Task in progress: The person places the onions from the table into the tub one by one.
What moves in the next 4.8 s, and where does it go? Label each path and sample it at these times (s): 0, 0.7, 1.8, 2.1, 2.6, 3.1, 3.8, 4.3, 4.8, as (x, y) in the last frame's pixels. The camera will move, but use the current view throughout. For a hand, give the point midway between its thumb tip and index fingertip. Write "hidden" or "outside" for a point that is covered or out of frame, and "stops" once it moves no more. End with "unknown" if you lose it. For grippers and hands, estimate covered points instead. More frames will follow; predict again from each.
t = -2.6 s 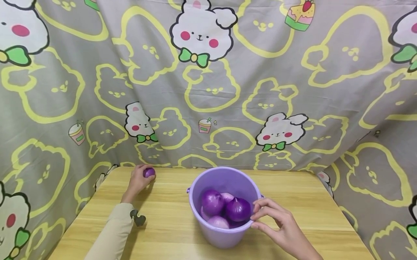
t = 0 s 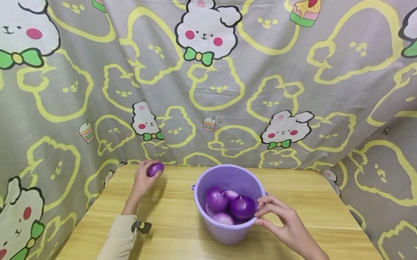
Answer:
purple onion: (155, 170) (155, 169) (156, 166) (156, 165) (157, 164) (158, 162) (160, 161) (162, 162) (166, 163)
left hand: (159, 168) (159, 167) (161, 164) (160, 163) (161, 163) (162, 162) (165, 162) (168, 163) (172, 165)

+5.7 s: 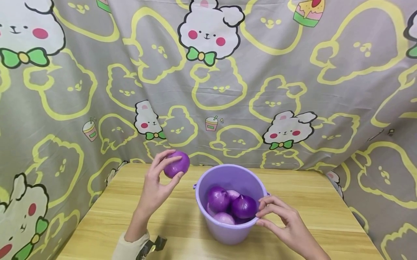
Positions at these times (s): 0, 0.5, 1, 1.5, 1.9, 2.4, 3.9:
purple onion: (176, 164) (184, 167) (193, 169) (201, 172) (208, 178) (213, 183) (234, 213)
left hand: (182, 167) (189, 171) (197, 174) (206, 177) (213, 183) (219, 188) (218, 195)

